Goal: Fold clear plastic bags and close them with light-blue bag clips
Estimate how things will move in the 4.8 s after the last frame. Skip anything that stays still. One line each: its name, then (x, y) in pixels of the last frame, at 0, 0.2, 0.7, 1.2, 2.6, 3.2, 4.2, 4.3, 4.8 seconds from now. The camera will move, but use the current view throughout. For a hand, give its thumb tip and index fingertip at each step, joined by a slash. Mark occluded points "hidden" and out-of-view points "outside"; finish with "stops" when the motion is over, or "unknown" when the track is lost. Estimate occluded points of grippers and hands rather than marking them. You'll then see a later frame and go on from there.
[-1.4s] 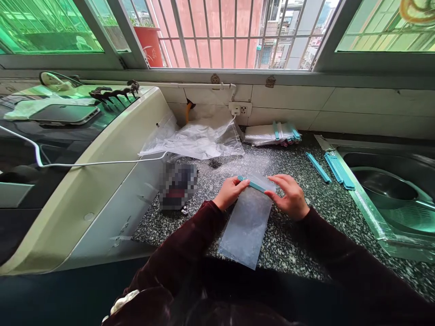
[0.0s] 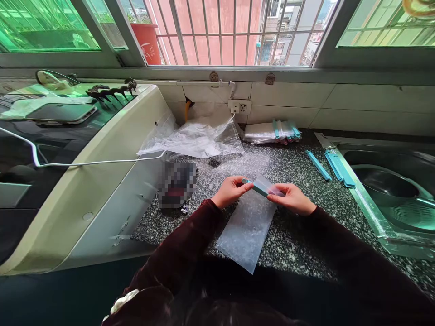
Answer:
narrow folded clear plastic bag: (248, 225) (248, 224) (257, 213) (266, 196) (257, 231) (257, 200) (251, 186) (251, 186) (258, 205)
light-blue bag clip: (258, 189) (258, 189) (266, 181) (279, 170) (260, 193) (254, 171) (243, 161) (244, 162) (259, 175)
left hand: (256, 184)/(248, 190) (256, 184)/(247, 191) (261, 193)/(251, 201) (260, 196)/(253, 206) (260, 194)/(255, 196) (248, 174)/(242, 176) (237, 165)/(233, 167) (238, 165)/(233, 168) (250, 177)/(244, 179)
right hand: (266, 197)/(269, 199) (267, 196)/(269, 198) (275, 189)/(277, 189) (288, 179)/(289, 179) (268, 198)/(272, 199) (269, 188)/(271, 193) (265, 198)/(272, 204) (264, 199)/(273, 205) (280, 179)/(281, 172)

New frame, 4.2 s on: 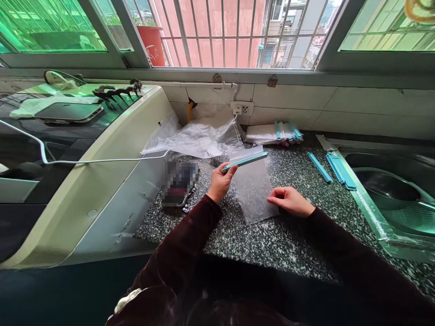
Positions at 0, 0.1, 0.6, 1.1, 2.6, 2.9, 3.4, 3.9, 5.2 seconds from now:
narrow folded clear plastic bag: (253, 186) (254, 186) (260, 204) (257, 211) (272, 130) stops
light-blue bag clip: (245, 161) (246, 162) (261, 175) (259, 179) (291, 129) stops
large clear plastic bag with label: (194, 139) (194, 139) (194, 139) (194, 139) (194, 139) (194, 139) (197, 140) (213, 136) (276, 222)
left hand: (239, 166)/(234, 168) (240, 166)/(234, 168) (252, 177)/(246, 179) (252, 178)/(248, 182) (263, 137)/(262, 135) (255, 143)/(257, 142) (211, 164)/(208, 158) (209, 159)/(210, 163) (249, 238)/(252, 237)
right hand: (266, 198)/(273, 204) (265, 200)/(274, 206) (281, 180)/(283, 174) (276, 184)/(274, 182) (289, 132)/(292, 132) (284, 131)/(289, 129) (239, 146)/(240, 149) (256, 139)/(257, 145) (326, 305)/(317, 301)

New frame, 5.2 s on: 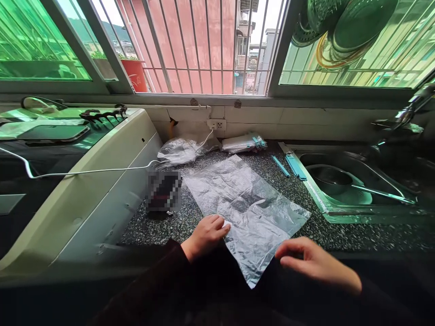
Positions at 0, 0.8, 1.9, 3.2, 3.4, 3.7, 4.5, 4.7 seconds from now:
large clear plastic bag with label: (245, 208) (237, 215) (224, 189) (233, 191) (233, 192) (230, 193) (228, 201) (227, 201)
left hand: (226, 227)/(229, 227) (218, 240)/(225, 239) (196, 190)/(192, 198) (198, 214)/(196, 219) (198, 215)/(195, 221) (198, 219)/(194, 226) (218, 247)/(211, 232) (210, 233)/(215, 232)
right hand: (278, 257)/(276, 260) (267, 188)/(259, 188) (259, 196)/(263, 200) (274, 200)/(280, 206) (275, 201)/(280, 206) (267, 208)/(264, 207) (231, 220)/(232, 225) (236, 218)/(234, 219)

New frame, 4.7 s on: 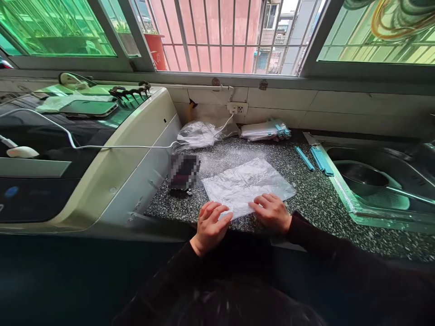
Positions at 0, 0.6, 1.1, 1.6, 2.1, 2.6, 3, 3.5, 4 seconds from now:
large clear plastic bag with label: (247, 188) (249, 190) (255, 198) (257, 215) (252, 209) (247, 182) (250, 186) (254, 192) (254, 189)
left hand: (228, 216)/(233, 216) (245, 224)/(246, 225) (222, 216)/(227, 215) (223, 217)/(225, 200) (230, 212)/(235, 210) (228, 191)/(228, 189) (232, 198)/(233, 188) (239, 207)/(242, 198) (239, 205)/(242, 201)
right hand: (254, 205)/(251, 206) (265, 212)/(262, 204) (276, 225)/(267, 222) (284, 217)/(277, 215) (280, 203)/(274, 204) (276, 195)/(282, 205) (276, 199)/(281, 205) (279, 209)/(284, 216) (279, 212)/(280, 216)

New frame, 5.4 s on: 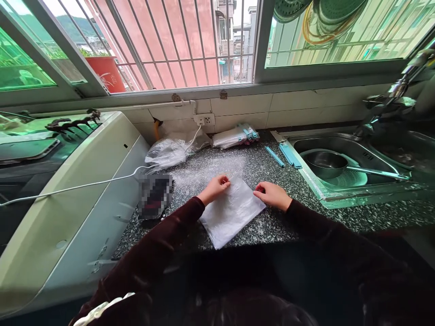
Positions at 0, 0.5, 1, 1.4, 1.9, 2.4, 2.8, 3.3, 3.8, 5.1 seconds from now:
large clear plastic bag with label: (231, 211) (224, 225) (227, 224) (221, 213) (219, 214) (219, 209) (218, 210) (218, 207) (217, 208) (220, 222)
left hand: (230, 184)/(228, 185) (219, 194)/(216, 197) (224, 190)/(221, 194) (218, 182)/(211, 189) (216, 182)/(207, 190) (211, 178)/(210, 184) (211, 178)/(207, 183) (209, 177)/(204, 177) (209, 178)/(206, 171) (220, 187)/(219, 191)
right hand: (254, 192)/(256, 193) (228, 191)/(229, 193) (225, 185)/(228, 191) (235, 179)/(234, 178) (236, 186)/(237, 185) (235, 178)/(239, 181) (235, 182)/(243, 185) (236, 183)/(237, 177) (236, 184)/(244, 189) (227, 186)/(234, 190)

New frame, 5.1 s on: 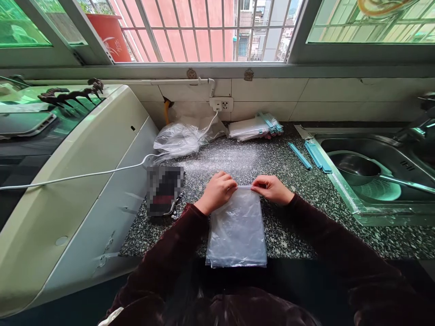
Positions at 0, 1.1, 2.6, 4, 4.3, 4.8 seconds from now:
large clear plastic bag with label: (237, 226) (236, 215) (238, 194) (236, 204) (236, 207) (236, 210)
light-blue bag clip: (300, 156) (300, 156) (300, 156) (251, 162) (243, 174) (241, 176)
left hand: (238, 187)/(236, 190) (232, 179)/(231, 184) (223, 172)/(221, 173) (230, 183)/(231, 179) (229, 186)/(231, 180) (228, 189)/(231, 186)
right hand: (248, 188)/(253, 192) (247, 197)/(251, 199) (252, 183)/(256, 186) (268, 171)/(266, 171) (262, 179)/(260, 179) (261, 180)/(259, 180)

